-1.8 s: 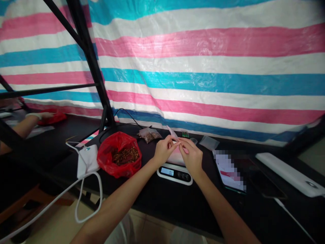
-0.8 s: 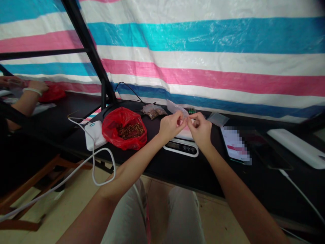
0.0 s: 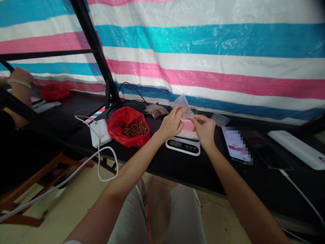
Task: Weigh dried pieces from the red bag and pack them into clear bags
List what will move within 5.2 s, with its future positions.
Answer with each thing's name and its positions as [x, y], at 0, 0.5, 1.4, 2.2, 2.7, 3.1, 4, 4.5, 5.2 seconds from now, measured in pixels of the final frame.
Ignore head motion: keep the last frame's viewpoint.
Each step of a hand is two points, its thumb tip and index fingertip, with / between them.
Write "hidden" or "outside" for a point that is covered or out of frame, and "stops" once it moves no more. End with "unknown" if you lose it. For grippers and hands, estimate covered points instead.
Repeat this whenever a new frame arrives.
small clear plastic bag: [182, 108] [187, 120] [184, 121] [183, 119] [183, 122] [183, 122] [177, 126] stops
small clear plastic cup: [204, 117] [204, 117] [204, 117] [204, 117] [204, 117] [204, 117] [203, 119] [157, 120] [135, 125]
red plastic bag of dried pieces: [129, 127] [129, 127] [129, 127] [129, 127] [129, 127] [129, 127] [129, 127] [131, 129] [136, 128]
left hand: [181, 121]/[187, 111] [188, 126]/[192, 112] [189, 128]/[187, 110] [190, 124]/[189, 110] [192, 126]/[191, 113] [192, 126]/[191, 115] [148, 129]/[152, 126] [118, 134]/[104, 130] [122, 132]/[116, 126]
right hand: [191, 117]/[189, 117] [191, 119]/[187, 119] [187, 119]/[186, 119] [188, 117]/[186, 112] [189, 118]/[184, 124] [189, 118]/[185, 126] [199, 119]/[203, 114] [156, 124]/[153, 112] [136, 124]/[131, 124]

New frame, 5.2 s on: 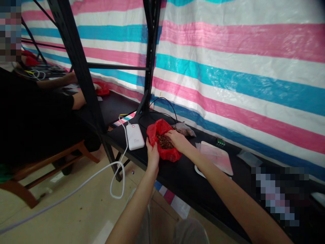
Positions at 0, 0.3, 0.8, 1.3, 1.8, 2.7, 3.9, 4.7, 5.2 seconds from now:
small clear plastic bag: [212, 152] [212, 152] [212, 152] [212, 152] [221, 155] [230, 149] [226, 156] stops
small clear plastic cup: [167, 138] [167, 140] [169, 140] [196, 137] [237, 144] [235, 145] [175, 143] [173, 147] [175, 150]
red plastic bag of dried pieces: [163, 141] [165, 141] [165, 141] [164, 142] [163, 141] [163, 141] [162, 143] [160, 147] [160, 148]
left hand: [155, 141]/[149, 134] [156, 139]/[154, 133] [155, 141]/[155, 135] [166, 150]/[152, 137] [223, 159]/[220, 147] [235, 154]/[233, 140] [161, 135]/[167, 126] [156, 145]/[162, 131] [159, 134]/[155, 138]
right hand: [169, 139]/[164, 137] [168, 143]/[163, 136] [165, 145]/[163, 136] [196, 141]/[197, 133] [244, 147]/[240, 141] [240, 149]/[240, 139] [177, 146]/[172, 139] [174, 151]/[173, 146] [176, 153]/[176, 153]

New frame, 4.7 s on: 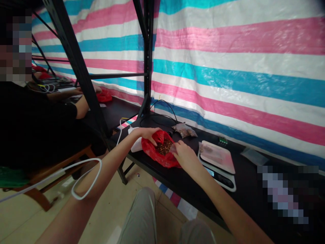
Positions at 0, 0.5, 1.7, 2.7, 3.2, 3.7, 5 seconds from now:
small clear plastic bag: [212, 152] [212, 152] [212, 152] [212, 152] [225, 155] [224, 143] [217, 154]
small clear plastic cup: [173, 148] [175, 150] [166, 143] [190, 133] [239, 140] [232, 138] [213, 140]
red plastic bag of dried pieces: [160, 148] [162, 149] [162, 144] [162, 144] [158, 141] [158, 141] [161, 145]
left hand: [156, 146]/[162, 132] [160, 136]/[156, 139] [158, 125]/[161, 124] [160, 123]/[163, 114] [225, 163]/[224, 149] [228, 145]/[225, 138] [167, 133]/[173, 130]
right hand: [174, 151]/[173, 146] [176, 153]/[176, 153] [168, 147]/[166, 141] [191, 136]/[192, 126] [246, 141]/[240, 134] [239, 141]/[238, 133] [219, 142]/[218, 130]

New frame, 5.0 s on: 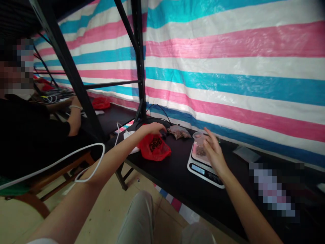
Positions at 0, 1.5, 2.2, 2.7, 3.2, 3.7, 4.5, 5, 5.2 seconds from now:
small clear plastic cup: [199, 138] [166, 150] [162, 150] [162, 150] [161, 145] [200, 137] [204, 141] [213, 139] [222, 137]
red plastic bag of dried pieces: [154, 146] [154, 150] [153, 153] [154, 152] [152, 149] [155, 148] [150, 152] [155, 145] [155, 147]
left hand: [160, 135]/[166, 132] [158, 137]/[155, 138] [153, 134]/[155, 137] [159, 132]/[159, 135] [149, 131]/[150, 132] [163, 159]/[158, 157] [148, 171]/[151, 148] [157, 158]/[158, 147] [178, 160]/[180, 156]
right hand: [204, 140]/[203, 129] [166, 153]/[166, 148] [163, 154]/[161, 148] [163, 153]/[160, 147] [163, 148]/[161, 141] [200, 138]/[201, 131] [205, 143]/[204, 136] [213, 141]/[214, 134] [224, 140]/[227, 132]

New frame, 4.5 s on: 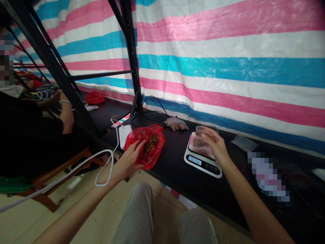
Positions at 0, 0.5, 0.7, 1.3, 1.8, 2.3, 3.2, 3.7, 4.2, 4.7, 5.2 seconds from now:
small clear plastic bag: [200, 143] [200, 143] [200, 143] [213, 145] [206, 135] [207, 140] [206, 135] [200, 142] stops
small clear plastic cup: [201, 132] [210, 130] [220, 127] [228, 128] [225, 127] [223, 130] [232, 126] [220, 129] [162, 140] stops
red plastic bag of dried pieces: [145, 146] [151, 138] [150, 141] [150, 141] [150, 141] [150, 141] [150, 141] [150, 141] [151, 141] stops
left hand: [144, 165]/[146, 141] [153, 151]/[154, 140] [174, 153]/[176, 148] [220, 154]/[220, 138] [216, 134]/[218, 124] [215, 134]/[216, 127] [216, 139]/[215, 130] [192, 131]/[196, 130] [148, 132]/[147, 122] [144, 135]/[146, 137] [146, 134]/[149, 132]
right hand: [202, 134]/[202, 127] [211, 132]/[212, 125] [222, 130]/[225, 122] [234, 129]/[230, 121] [232, 129]/[232, 124] [225, 132]/[234, 122] [238, 130]/[241, 121] [227, 130]/[227, 123] [162, 144]/[164, 139] [163, 143]/[158, 138] [161, 145]/[157, 139]

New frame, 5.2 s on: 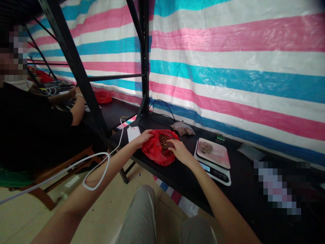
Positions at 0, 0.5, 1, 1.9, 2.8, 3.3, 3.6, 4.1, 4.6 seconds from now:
small clear plastic bag: [208, 148] [208, 148] [208, 148] [219, 150] [217, 147] [218, 147] [218, 148] [219, 152] [214, 152]
small clear plastic cup: [168, 144] [169, 143] [179, 136] [234, 140] [232, 137] [232, 137] [237, 137] [241, 136] [223, 139]
left hand: [156, 136]/[158, 135] [157, 134]/[159, 132] [152, 131]/[152, 122] [222, 155]/[222, 144] [224, 140]/[226, 139] [226, 141]/[227, 142] [226, 142]/[230, 140] [226, 157]/[227, 141] [182, 137]/[184, 129]
right hand: [169, 148]/[165, 142] [169, 148]/[166, 141] [179, 139]/[176, 132] [241, 140]/[235, 136] [239, 141]/[242, 132] [238, 141]/[239, 135] [244, 140]/[245, 132] [250, 140]/[249, 132] [227, 144]/[229, 140]

